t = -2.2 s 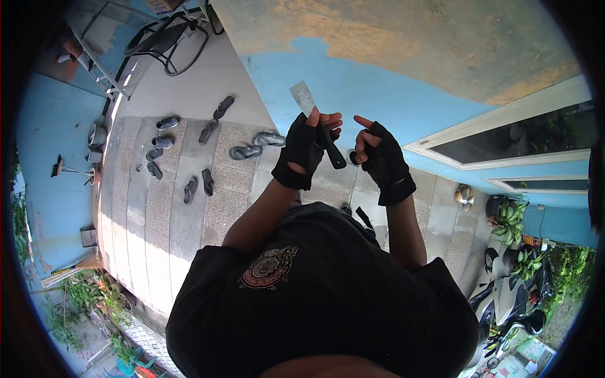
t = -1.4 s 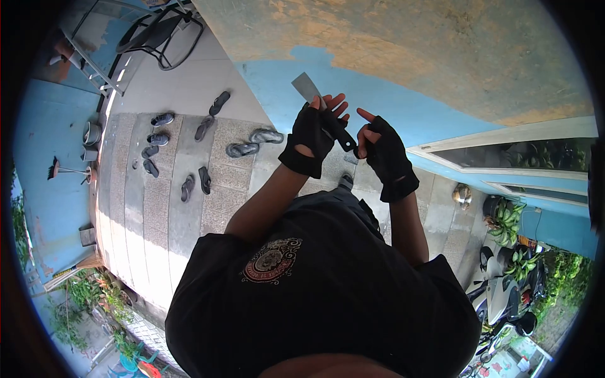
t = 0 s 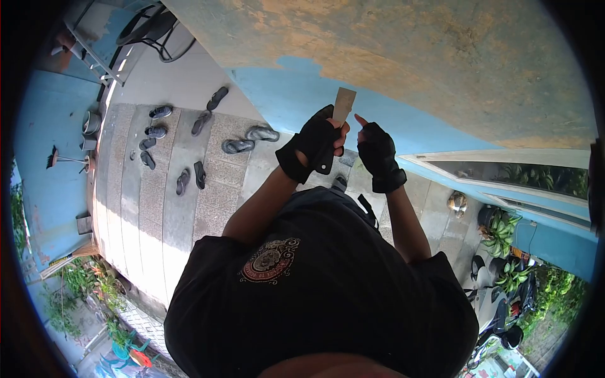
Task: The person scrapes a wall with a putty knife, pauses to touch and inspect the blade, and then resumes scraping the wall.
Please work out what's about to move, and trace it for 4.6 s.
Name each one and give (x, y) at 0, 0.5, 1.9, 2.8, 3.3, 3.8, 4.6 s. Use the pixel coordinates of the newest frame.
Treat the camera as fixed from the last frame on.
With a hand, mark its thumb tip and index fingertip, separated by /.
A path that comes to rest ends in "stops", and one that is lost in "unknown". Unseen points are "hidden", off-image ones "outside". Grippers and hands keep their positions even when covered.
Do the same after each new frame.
putty knife with black handle: (335, 130) (319, 118) (359, 109) (342, 113) (360, 97) (367, 102) (360, 89)
left hand: (339, 123)/(347, 119) (322, 110)/(330, 107) (349, 109)/(358, 103) (315, 100)/(329, 96) (328, 100)/(340, 95) (333, 109)/(336, 100) (349, 94)/(354, 84)
right hand: (361, 138)/(354, 118) (338, 132)/(333, 132) (374, 122)/(365, 121) (356, 122)/(347, 124) (371, 108)/(364, 101) (381, 111)/(369, 106) (372, 98)/(367, 92)

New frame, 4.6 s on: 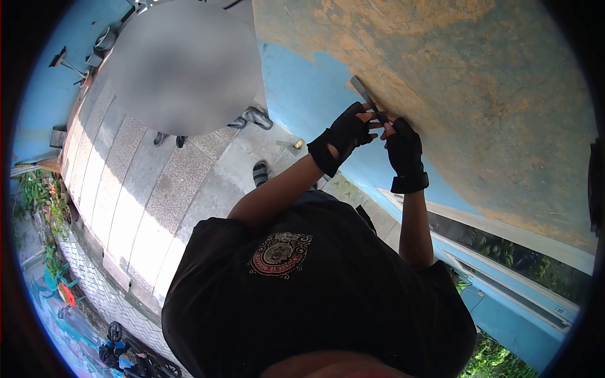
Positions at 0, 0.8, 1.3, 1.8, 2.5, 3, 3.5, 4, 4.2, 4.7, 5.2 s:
putty knife with black handle: (378, 112) (380, 115) (383, 113) (390, 115) (369, 113) (351, 132) (351, 135) (359, 123) (363, 116) (363, 109) (360, 122)
left hand: (368, 112)/(375, 106) (375, 113)/(384, 115) (390, 110)/(388, 123) (392, 108)/(388, 129) (362, 97)/(362, 116) (350, 122)/(354, 131) (350, 128)/(348, 132) (354, 95)/(365, 116) (352, 92)/(364, 109) (349, 89)/(363, 103) (347, 97)/(359, 107)
right hand: (385, 125)/(383, 118) (381, 135)/(387, 137) (395, 137)/(406, 136) (405, 140)/(415, 143) (379, 136)/(391, 141) (345, 153)/(358, 144) (349, 156)/(347, 140) (362, 141)/(360, 121) (356, 135)/(356, 126) (361, 132)/(357, 120) (358, 140)/(351, 126)

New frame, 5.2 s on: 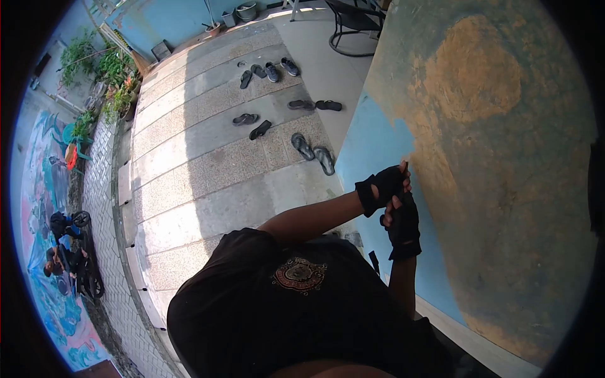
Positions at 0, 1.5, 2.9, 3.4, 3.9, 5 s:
putty knife with black handle: (404, 187) (416, 191) (376, 210) (393, 222) (384, 221) (391, 211)
left hand: (404, 163)/(409, 177) (386, 154)/(404, 160) (423, 196)/(445, 218) (393, 134)/(430, 149) (404, 145)/(439, 162) (401, 184)/(411, 161)
right hand: (395, 197)/(395, 186) (412, 203)/(416, 188) (377, 236)/(374, 234) (392, 230)/(390, 228) (382, 237)/(381, 233) (395, 232)/(397, 205)

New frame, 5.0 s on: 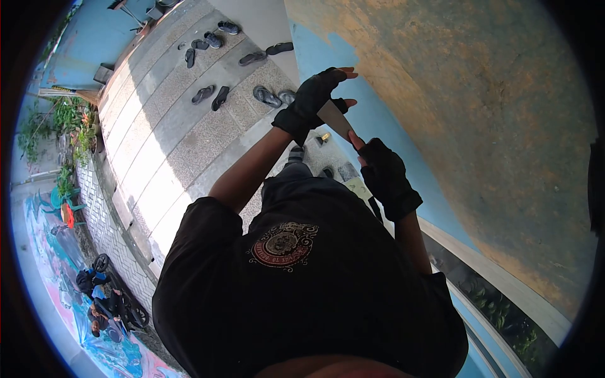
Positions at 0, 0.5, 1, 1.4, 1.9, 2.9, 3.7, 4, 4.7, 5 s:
putty knife with black handle: (351, 138) (342, 127) (384, 133) (386, 124) (369, 111) (371, 112) (367, 98) (367, 101) (368, 99) (366, 94)
left hand: (353, 104)/(356, 75) (368, 100)/(366, 74) (316, 69)/(347, 66) (335, 81)/(335, 97) (349, 86)/(356, 88) (362, 96)/(369, 97) (362, 70)/(369, 89) (362, 70)/(369, 89) (364, 70)/(371, 85) (360, 65)/(368, 83)
right hand: (365, 161)/(354, 131) (357, 138)/(337, 132) (392, 144)/(379, 135) (390, 137)/(380, 126) (374, 127)/(366, 113) (359, 128)/(370, 113) (358, 116)/(363, 117) (358, 119)/(360, 121) (361, 118)/(360, 119) (358, 113)/(358, 111)

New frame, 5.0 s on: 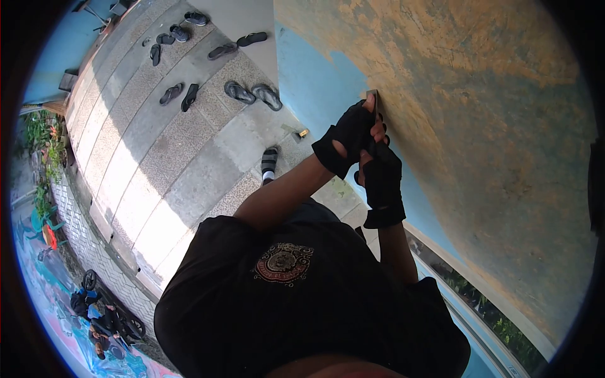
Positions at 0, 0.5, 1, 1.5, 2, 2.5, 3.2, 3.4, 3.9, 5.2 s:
putty knife with black handle: (372, 129) (370, 126) (371, 129) (371, 125) (370, 125) (365, 137) (384, 145) (382, 139) (377, 133) (375, 131)
left hand: (367, 93)/(375, 116) (364, 89)/(373, 112) (367, 92)/(373, 114) (365, 88)/(372, 113) (368, 90)/(373, 114) (354, 99)/(371, 116) (376, 112)/(384, 128) (377, 106)/(386, 123) (372, 101)/(378, 120) (372, 97)/(377, 122)
right hand: (362, 150)/(361, 146) (360, 150)/(360, 146) (360, 149)/(363, 140) (358, 149)/(361, 141) (358, 148)/(359, 141) (358, 154)/(369, 130) (384, 164)/(377, 150) (372, 158)/(375, 151) (365, 153)/(368, 155) (363, 156)/(363, 154)

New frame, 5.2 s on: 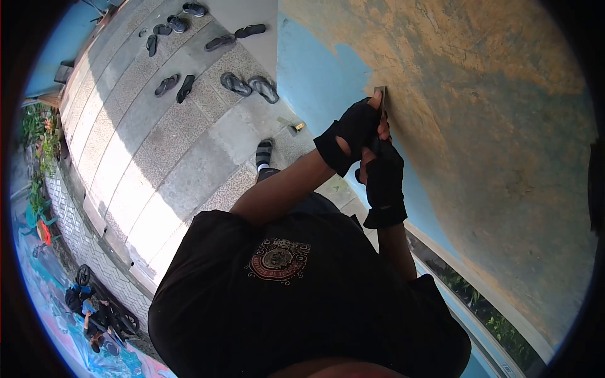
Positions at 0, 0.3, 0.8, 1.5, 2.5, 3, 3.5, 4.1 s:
putty knife with black handle: (378, 126) (376, 126) (372, 127) (367, 123) (362, 117) (363, 123) (369, 130) (367, 127)
left hand: (377, 91)/(380, 117) (371, 89)/(376, 115) (368, 93)/(372, 118) (362, 91)/(367, 113) (357, 85)/(364, 106) (362, 90)/(366, 113) (367, 96)/(372, 120) (367, 93)/(370, 117)
right hand: (365, 150)/(365, 149) (361, 147)/(360, 141) (360, 152)/(358, 150) (357, 140)/(358, 139) (356, 138)/(354, 136) (354, 139)/(353, 136) (357, 144)/(359, 137) (356, 146)/(355, 142)

